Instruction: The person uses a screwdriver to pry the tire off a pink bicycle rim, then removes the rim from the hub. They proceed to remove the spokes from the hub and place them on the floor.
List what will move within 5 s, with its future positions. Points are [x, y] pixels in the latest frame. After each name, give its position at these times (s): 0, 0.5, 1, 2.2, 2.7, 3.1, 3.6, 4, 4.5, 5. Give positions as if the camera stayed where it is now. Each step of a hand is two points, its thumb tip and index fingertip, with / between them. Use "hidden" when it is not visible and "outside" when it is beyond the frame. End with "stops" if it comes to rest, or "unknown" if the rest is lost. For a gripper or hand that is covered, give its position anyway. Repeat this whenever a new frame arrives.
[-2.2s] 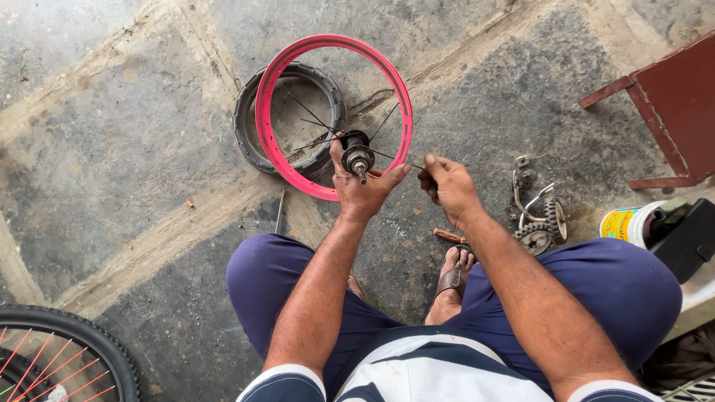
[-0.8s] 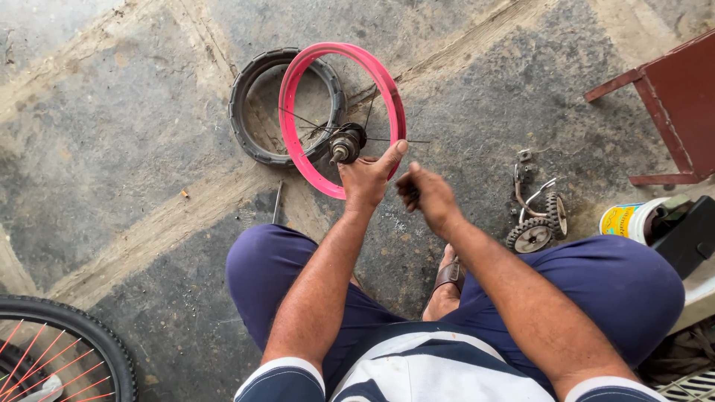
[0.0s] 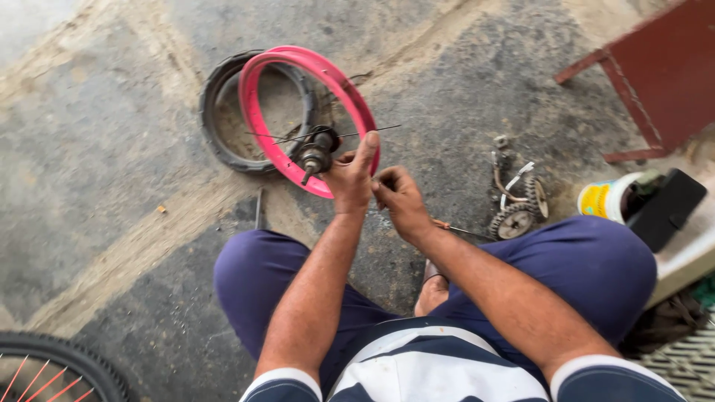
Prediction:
pink bicycle rim: [309, 123] [307, 123] [310, 124] [352, 127] [347, 133] [353, 126] [365, 119] [345, 135] [380, 136] [389, 153]
black wheel hub with axle: [317, 153] [316, 151] [316, 150] [367, 158] [346, 152] [346, 142] [370, 144] [334, 149] [348, 147] [368, 153]
left hand: [370, 134]/[361, 147] [368, 136]/[356, 145] [365, 136]/[343, 136] [410, 196]/[355, 129] [368, 151]/[346, 133] [374, 146]/[343, 118] [405, 146]/[367, 120] [363, 145]/[342, 129] [376, 147]/[358, 123] [393, 157]/[382, 139]
right hand: [378, 178]/[375, 181] [374, 177]/[372, 184] [377, 174]/[371, 184] [401, 148]/[404, 143] [393, 167]/[396, 162] [408, 167]/[407, 160] [421, 155]/[420, 147] [393, 177]/[396, 167] [419, 138]/[424, 117] [427, 167]/[427, 154]

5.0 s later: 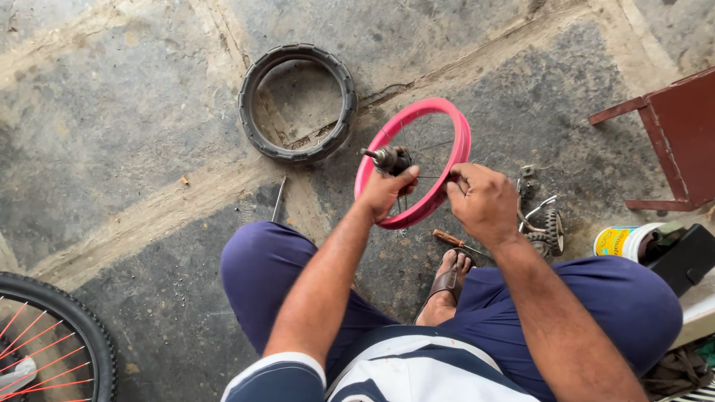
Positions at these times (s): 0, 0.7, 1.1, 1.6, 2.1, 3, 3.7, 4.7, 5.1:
pink bicycle rim: [413, 163] [432, 180] [430, 179] [425, 178] [424, 177] [418, 178] stops
black wheel hub with axle: [392, 160] [404, 177] [403, 177] [400, 176] [399, 175] [394, 176] [391, 175] stops
left hand: [416, 168]/[408, 149] [431, 180]/[424, 172] [429, 180]/[420, 168] [426, 178]/[410, 162] [425, 176]/[412, 164] [421, 174]/[411, 165] [416, 176]/[402, 163] [421, 179]/[410, 172] [418, 176]/[410, 170]
right hand: [450, 183]/[452, 170] [456, 189]/[461, 181] [458, 187]/[462, 182] [457, 185]/[462, 177] [458, 187]/[461, 179] [456, 184]/[457, 179] [454, 185]/[456, 178] [457, 190]/[457, 185] [463, 188]/[467, 186]

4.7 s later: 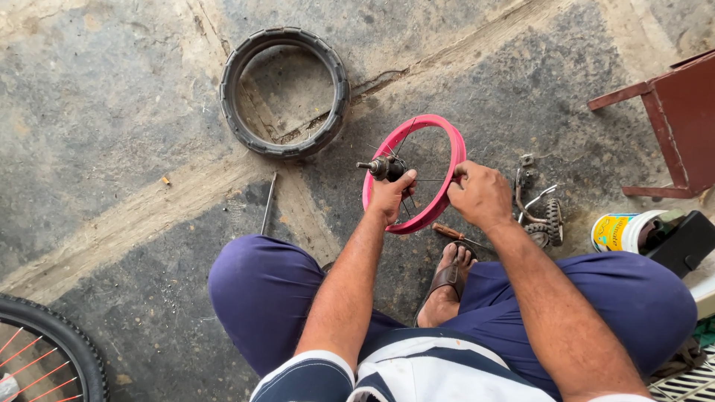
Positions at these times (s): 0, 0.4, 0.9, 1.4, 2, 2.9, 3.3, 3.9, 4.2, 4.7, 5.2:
pink bicycle rim: [414, 174] [415, 173] [400, 169] [408, 184] [383, 186] [399, 182] stops
black wheel hub with axle: [388, 169] [384, 166] [416, 171] [428, 214] [412, 213] [408, 218] [416, 220] [422, 224] [422, 226] stops
left hand: [417, 170]/[406, 163] [414, 167]/[405, 160] [430, 172]/[422, 150] [427, 202]/[431, 195] [407, 198]/[406, 194] [412, 209]/[412, 193] [419, 207]/[417, 193] [423, 208]/[419, 196] [424, 207]/[422, 195] stops
right hand: [455, 181]/[455, 176] [461, 178]/[464, 176] [525, 135]/[515, 145] [443, 157]/[443, 154] [420, 182]/[429, 179] [406, 177]/[416, 173] [414, 186]/[428, 178] [416, 184]/[436, 177] [415, 186]/[437, 179] [417, 189]/[429, 175] [422, 184]/[437, 180]

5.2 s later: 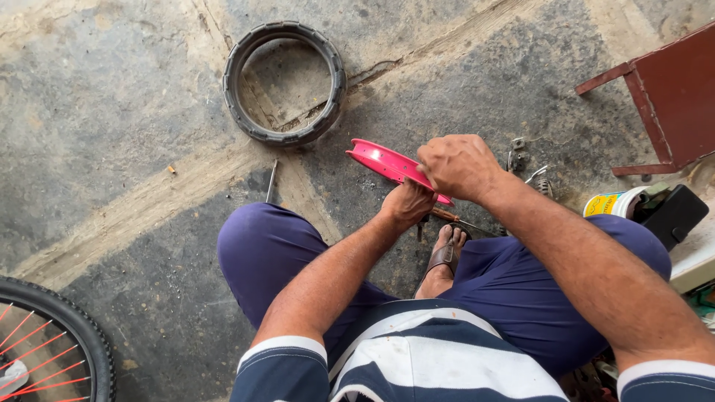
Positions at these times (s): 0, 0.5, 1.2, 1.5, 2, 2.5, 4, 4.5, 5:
pink bicycle rim: [400, 172] [400, 172] [400, 172] [399, 171] [399, 172] [400, 171] [400, 167] [413, 174] [416, 177]
black wheel hub with axle: [421, 217] [419, 218] [421, 219] [420, 219] [420, 220] [420, 221] [417, 203] [422, 208] [425, 210]
left hand: [423, 199]/[424, 183] [425, 203]/[426, 187] [424, 202]/[425, 188] [426, 201]/[427, 184] [426, 203]/[430, 190] [425, 201]/[425, 188] [413, 187]/[414, 180] [429, 187]/[439, 168] [431, 194]/[443, 169]
right hand: [417, 167]/[432, 163] [414, 169]/[435, 165] [416, 168]/[432, 165] [419, 169]/[435, 167] [415, 168]/[435, 165] [412, 163]/[430, 168] [419, 171]/[438, 162] [420, 143]/[426, 140] [426, 148]/[444, 139]

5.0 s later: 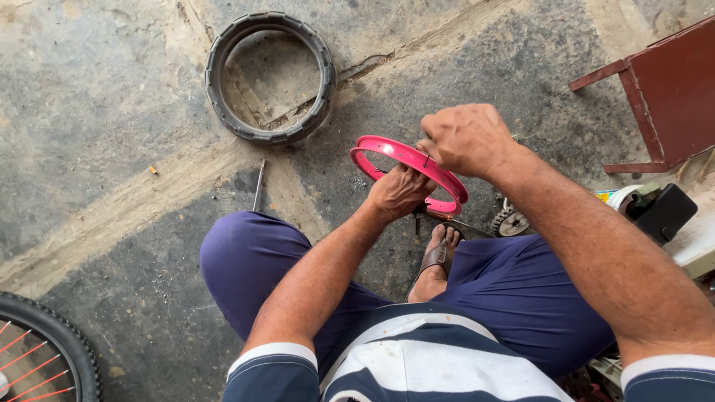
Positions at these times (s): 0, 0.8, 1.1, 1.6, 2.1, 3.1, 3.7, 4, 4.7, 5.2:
pink bicycle rim: [409, 175] [406, 174] [420, 145] [438, 133] [430, 132] stops
black wheel hub with axle: [418, 208] [419, 208] [415, 214] [386, 142] [389, 139] [394, 139] [399, 139] [395, 135] [389, 121] [385, 130]
left hand: [423, 191]/[435, 166] [418, 185]/[425, 179] [413, 202]/[426, 195] [404, 155]/[397, 138] [400, 154]/[386, 130] [403, 153]/[398, 121] [398, 151]/[398, 118] [397, 148]/[395, 113] [394, 134]/[389, 101] [397, 138]/[390, 104]
right hand: [418, 146]/[437, 137] [443, 147]/[446, 150] [434, 136]/[454, 134] [471, 145]/[483, 152] [405, 175]/[401, 150] [431, 139]/[435, 132] [419, 137]/[420, 133] [412, 149]/[416, 134] [415, 162]/[413, 157] [431, 120]/[402, 145]

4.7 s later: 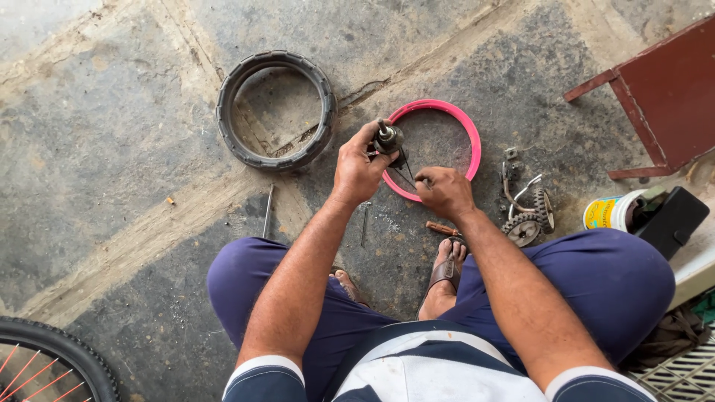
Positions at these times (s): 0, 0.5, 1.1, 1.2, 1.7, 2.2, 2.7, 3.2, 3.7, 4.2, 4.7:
black wheel hub with axle: [390, 143] [386, 152] [389, 161] [388, 163] [393, 165] [389, 165] [388, 170] [382, 162] [384, 167] [365, 164] [334, 217]
thin black spoke: hidden hidden hidden hidden hidden hidden hidden hidden hidden [419, 167] [370, 206]
left hand: [396, 154]/[389, 124] [398, 159]/[389, 127] [394, 149]/[393, 142] [397, 151]/[393, 143] [400, 157]/[393, 139] [396, 155]/[388, 137] [389, 151]/[390, 137] [388, 152]/[386, 138] [389, 154]/[391, 138] [368, 150]/[363, 140] [333, 192]/[325, 195]
right hand: [420, 180]/[418, 176] [432, 139]/[406, 164] [414, 141]/[403, 154] [413, 145]/[405, 149] [430, 137]/[405, 146] [415, 160]/[413, 158] [403, 180]/[396, 173] [393, 181]/[398, 167] [417, 168]/[405, 154] [420, 173]/[420, 167] [384, 212]/[387, 212]

